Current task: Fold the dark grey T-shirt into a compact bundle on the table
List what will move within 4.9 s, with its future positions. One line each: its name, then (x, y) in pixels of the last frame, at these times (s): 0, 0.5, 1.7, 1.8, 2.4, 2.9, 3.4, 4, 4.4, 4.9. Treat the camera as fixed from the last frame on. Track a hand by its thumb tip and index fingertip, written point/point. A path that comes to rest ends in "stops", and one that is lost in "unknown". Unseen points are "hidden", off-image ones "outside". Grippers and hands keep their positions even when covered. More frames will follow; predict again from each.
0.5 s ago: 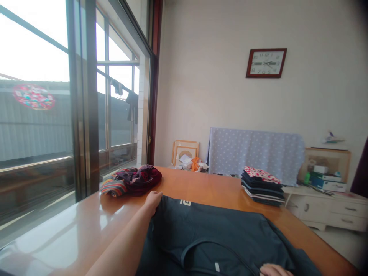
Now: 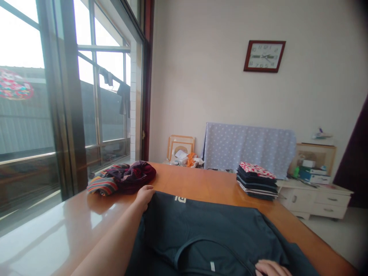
dark grey T-shirt: (209, 241) (206, 249) (210, 255) (211, 255) (216, 256) (215, 257) (216, 257) (219, 264) (219, 260) (218, 259)
left hand: (156, 192)/(155, 189) (150, 191)/(148, 187) (173, 268)/(178, 254) (174, 266)/(180, 257) (175, 267)/(179, 258) outside outside (147, 257)/(152, 249) (141, 241)/(143, 233) (130, 235)/(132, 232)

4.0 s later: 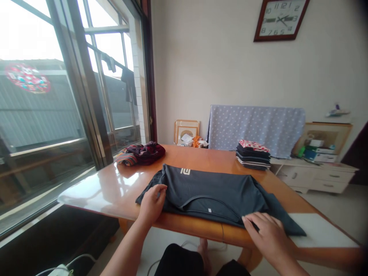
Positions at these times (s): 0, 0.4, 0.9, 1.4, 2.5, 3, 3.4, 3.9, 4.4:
left hand: (164, 191)/(167, 189) (159, 187)/(160, 184) (152, 183)/(153, 183) (161, 191)/(164, 190) (186, 202)/(181, 209) (180, 184)/(180, 187) (165, 168)/(161, 172) (164, 168)/(161, 173) (161, 168)/(161, 169)
right hand: (246, 220)/(246, 222) (244, 219)/(244, 219) (245, 219)/(244, 219) (246, 220)/(244, 219) (246, 217)/(247, 224) (230, 187)/(227, 184) (226, 194)/(228, 187) stops

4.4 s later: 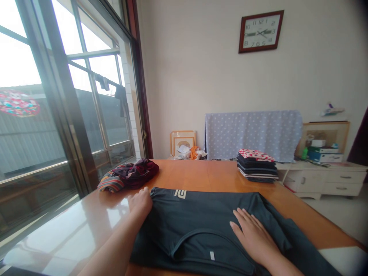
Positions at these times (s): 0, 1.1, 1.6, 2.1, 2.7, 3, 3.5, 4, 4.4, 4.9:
left hand: (150, 195)/(150, 195) (174, 192)/(171, 188) (185, 201)/(180, 194) stops
right hand: (234, 225)/(234, 213) (234, 222)/(235, 210) (245, 212)/(247, 201) (286, 210)/(283, 214) (280, 215)/(280, 215) (285, 227)/(287, 220) (269, 223)/(276, 215) (252, 207)/(259, 200) (248, 196)/(254, 191) (247, 198)/(254, 192)

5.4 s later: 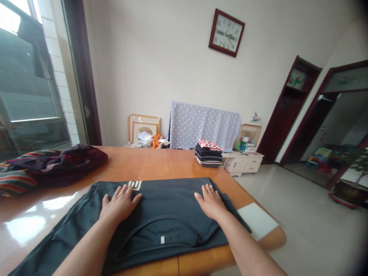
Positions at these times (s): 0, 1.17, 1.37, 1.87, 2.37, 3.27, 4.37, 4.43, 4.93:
dark grey T-shirt: (160, 216) (163, 223) (163, 224) (164, 227) (159, 231) stops
right hand: (197, 194)/(204, 186) (197, 201)/(205, 191) (197, 201)/(204, 192) unknown

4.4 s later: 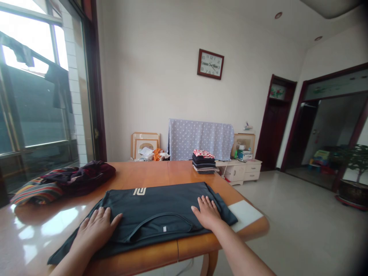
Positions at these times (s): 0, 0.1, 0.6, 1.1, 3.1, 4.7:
dark grey T-shirt: (160, 212) (160, 212) (160, 212) (160, 212) (160, 215) (140, 220)
left hand: (118, 219)/(113, 211) (119, 218)/(112, 211) (126, 215)/(122, 206) (141, 230)/(136, 218) (139, 231)/(139, 221) unknown
right hand: (193, 206)/(199, 197) (193, 207)/(199, 198) (194, 208)/(200, 199) (194, 210)/(200, 200) (211, 201)/(214, 199) (173, 207)/(174, 204)

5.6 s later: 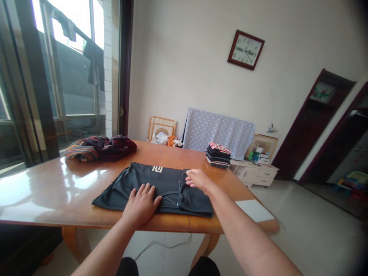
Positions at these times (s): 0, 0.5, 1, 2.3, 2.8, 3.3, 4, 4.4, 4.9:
left hand: (160, 197)/(155, 188) (160, 198)/(155, 188) (160, 198)/(155, 188) (185, 166)/(184, 168) (192, 167)/(191, 169) (188, 173)/(189, 169) (193, 164)/(190, 169) (189, 168)/(186, 169) (190, 170)/(190, 168)
right hand: (188, 172)/(185, 175) (183, 194)/(183, 187) (195, 181)/(191, 183) (193, 188)/(193, 182) (194, 188)/(193, 181) (194, 188)/(194, 181) stops

